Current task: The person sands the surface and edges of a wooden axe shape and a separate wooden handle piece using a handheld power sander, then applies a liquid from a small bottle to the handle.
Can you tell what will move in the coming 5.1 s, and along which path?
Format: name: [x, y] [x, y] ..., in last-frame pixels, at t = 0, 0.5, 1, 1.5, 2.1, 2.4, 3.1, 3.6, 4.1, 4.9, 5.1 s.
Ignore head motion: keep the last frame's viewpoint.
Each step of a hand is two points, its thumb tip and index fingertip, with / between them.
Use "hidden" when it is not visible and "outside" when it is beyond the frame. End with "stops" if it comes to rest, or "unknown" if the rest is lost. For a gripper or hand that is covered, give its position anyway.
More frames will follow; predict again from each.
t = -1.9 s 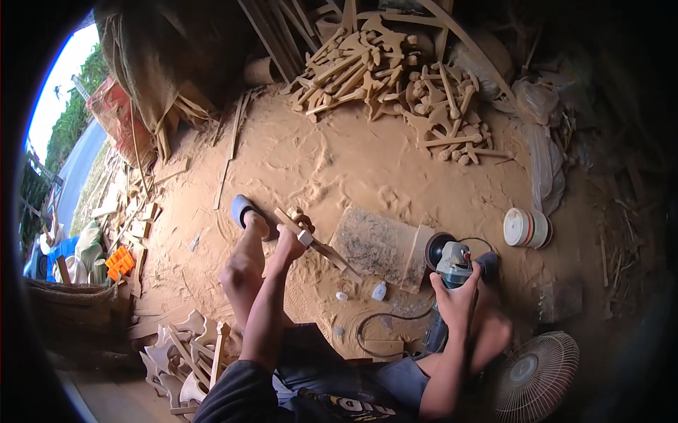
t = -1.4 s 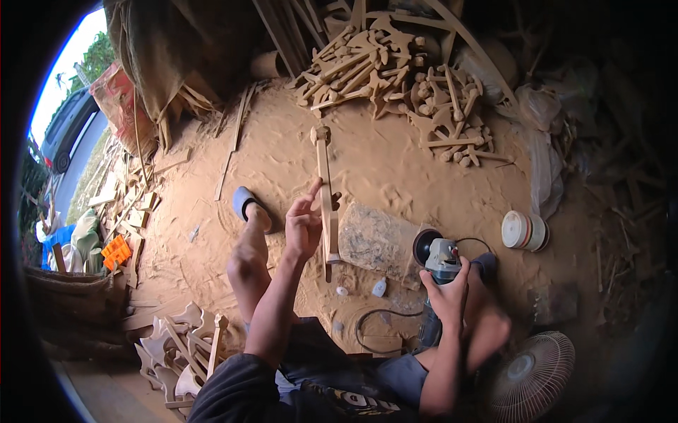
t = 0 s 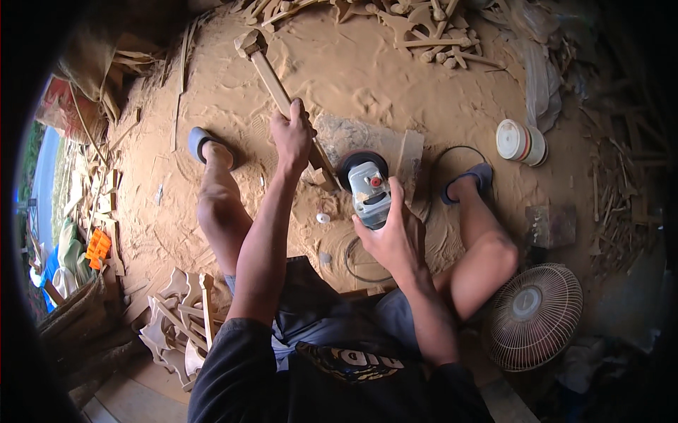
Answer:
wooden axe: [286, 108] [288, 113] [281, 114] [284, 112] [282, 113] [283, 114] [283, 113] [304, 104] [314, 125] [295, 127] [296, 131]
handheld power sander: [373, 205] [371, 202] [366, 198] [360, 193] [359, 193] [371, 201] [357, 189] [412, 200] [452, 209] [382, 193] [384, 193]
left hand: [298, 98]/[301, 119] [295, 101]/[299, 120] [289, 100]/[291, 115] [294, 102]/[297, 115] [292, 104]/[296, 116] [292, 101]/[295, 115] [293, 102]/[294, 116] [304, 111]/[321, 125] [302, 134]/[308, 119] [285, 134]/[292, 120] [287, 136]/[294, 122]
right hand: [359, 219]/[394, 177] [361, 218]/[395, 176] [356, 213]/[394, 170] [353, 213]/[386, 167] [353, 214]/[387, 167] [363, 223]/[396, 177] [355, 211]/[386, 165] [399, 216]/[438, 180] [438, 197]/[476, 179] [360, 189]/[380, 156] [359, 191]/[384, 156]

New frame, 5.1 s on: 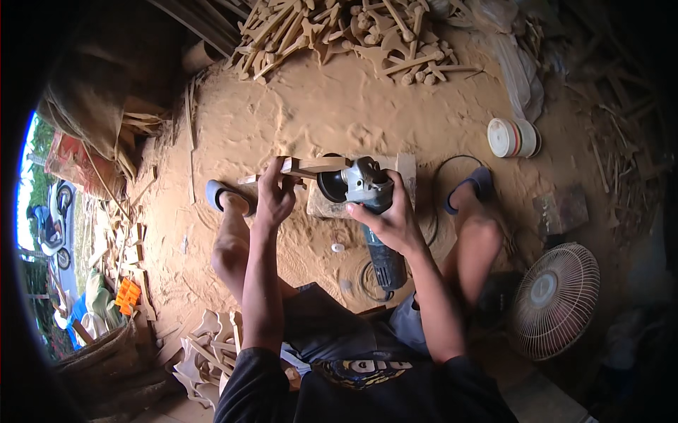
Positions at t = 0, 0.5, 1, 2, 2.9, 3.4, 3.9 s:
wooden axe: [297, 170] [300, 169] [304, 173] [300, 173] [327, 175] [320, 170] [319, 168]
handheld power sander: [374, 208] [378, 207] [395, 213] [383, 213] [432, 213] [407, 222] [407, 223]
left hand: [290, 175]/[293, 163] [294, 173]/[296, 163] [293, 176]/[295, 165] [292, 177]/[294, 167] [313, 172]/[283, 161] [305, 160]/[284, 153] [307, 159]/[287, 150]
right hand: [351, 210]/[370, 178] [356, 207]/[371, 177] [377, 204]/[400, 183] [363, 206]/[382, 181] [418, 200]/[451, 187] [392, 216]/[419, 194] [391, 217]/[421, 195]

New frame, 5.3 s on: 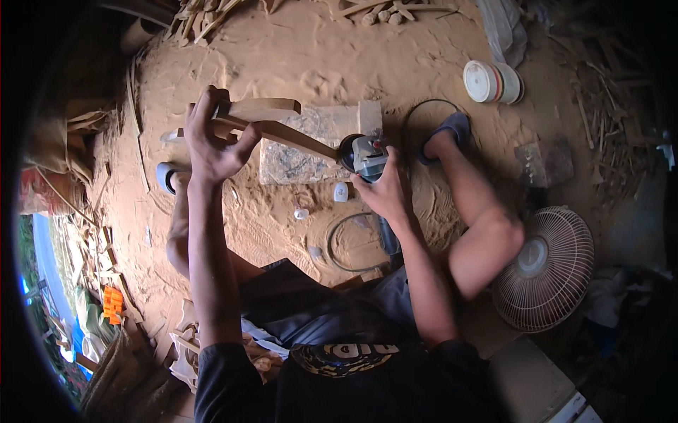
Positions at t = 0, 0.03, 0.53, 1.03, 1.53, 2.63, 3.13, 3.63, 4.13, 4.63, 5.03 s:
wooden axe: [265, 129] [266, 129] [269, 126] [271, 126] [277, 122] [255, 143] [257, 139] [260, 140] [258, 144] [257, 141] [253, 152]
left hand: [256, 127]/[232, 104] [256, 127]/[233, 103] [259, 121]/[236, 97] [261, 120]/[237, 93] [268, 116]/[243, 88] [214, 125]/[181, 129] [217, 121]/[186, 120] [221, 119]/[191, 117] [215, 126]/[187, 128] [218, 123]/[188, 120] [212, 133]/[189, 134]

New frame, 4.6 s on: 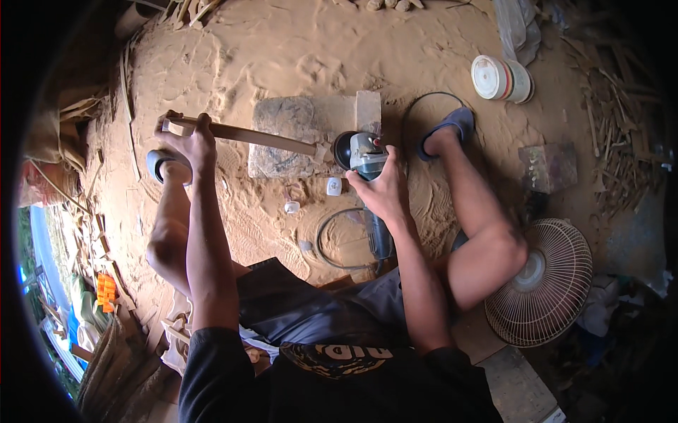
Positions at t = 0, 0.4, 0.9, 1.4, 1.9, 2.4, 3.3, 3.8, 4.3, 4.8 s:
wooden axe: [245, 134] [242, 144] [259, 160] [262, 154] [265, 150] [270, 147] [264, 154] [271, 154] [266, 186] [262, 179]
handheld power sander: [371, 176] [377, 174] [380, 177] [354, 184] [363, 183] [381, 179] [371, 172] [380, 167] [378, 176] [375, 180]
left hand: [203, 117]/[172, 114] [198, 126]/[174, 127] [226, 150]/[230, 156] [223, 149]/[230, 155] [229, 144]/[233, 150] [236, 138]/[230, 145] [232, 145]/[232, 150] [231, 148]/[236, 153] [234, 187]/[241, 184] [228, 179]/[237, 180]
right hand: [350, 175]/[387, 145] [360, 172]/[399, 144] [356, 180]/[395, 147] [332, 197]/[357, 154] [339, 196]/[362, 153] [351, 183]/[384, 151] [343, 175]/[375, 141] [348, 171]/[382, 138] [348, 178]/[385, 148] [346, 185]/[380, 154]

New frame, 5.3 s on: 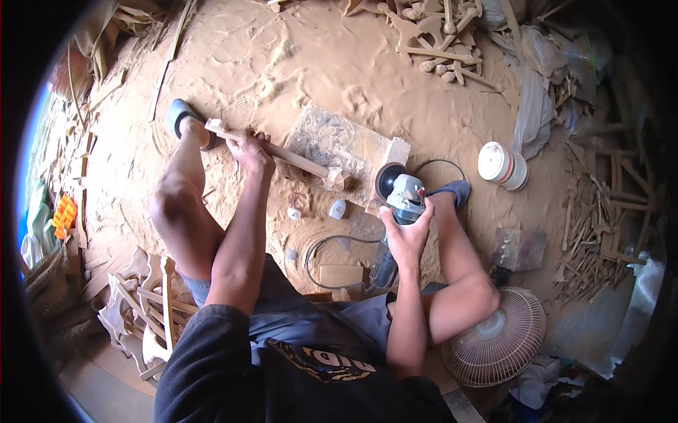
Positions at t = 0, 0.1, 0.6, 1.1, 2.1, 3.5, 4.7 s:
wooden axe: [275, 150] [269, 137] [166, 110] [145, 139] [96, 185] [134, 146] [137, 152]
handheld power sander: [400, 215] [403, 210] [372, 180] [367, 173] [361, 158] stops
left hand: [243, 127]/[235, 132] [241, 105]/[233, 111] [156, 66]/[154, 65] [108, 106]/[119, 105] [65, 193]/[75, 189] [101, 134]/[111, 138] [98, 134]/[110, 138]
right hand: [382, 210]/[418, 196] [389, 208]/[422, 194] [388, 168]/[348, 162] [351, 196]/[358, 187] [291, 130]/[298, 116] [230, 158]/[214, 137] [203, 177]/[201, 151]

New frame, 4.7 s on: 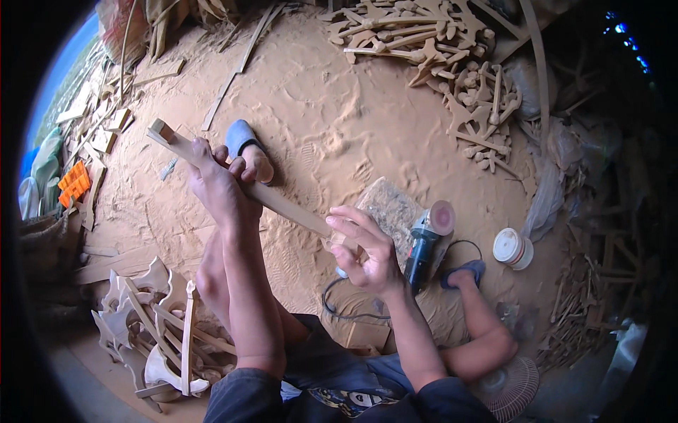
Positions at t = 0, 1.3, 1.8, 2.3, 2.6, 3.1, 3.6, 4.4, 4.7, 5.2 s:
wooden axe: [246, 184] [279, 172] [240, 167] [255, 169] [259, 166] [270, 168] [270, 159] [266, 109] [257, 128] [272, 143]
small white bottle: [341, 272] [341, 272] [341, 272] [341, 272] [341, 272] [341, 272] [341, 272] [342, 271] [347, 268] [378, 277]
left hand: [196, 137]/[206, 148] [269, 126]/[272, 138] [243, 131]/[238, 147] [256, 137]/[253, 148] [260, 138]/[256, 150] [273, 144]/[268, 155] [286, 141]/[280, 148] [293, 133]/[279, 138] [289, 128]/[282, 136] [291, 131]/[289, 137]
right hand: [335, 245]/[336, 219] [357, 254]/[353, 234] [372, 272]/[371, 265] [364, 261]/[374, 255] [362, 260]/[370, 255] [373, 257]/[375, 251] [347, 271]/[343, 256] [345, 286]/[353, 262] [341, 270]/[345, 264] [371, 280]/[377, 271]

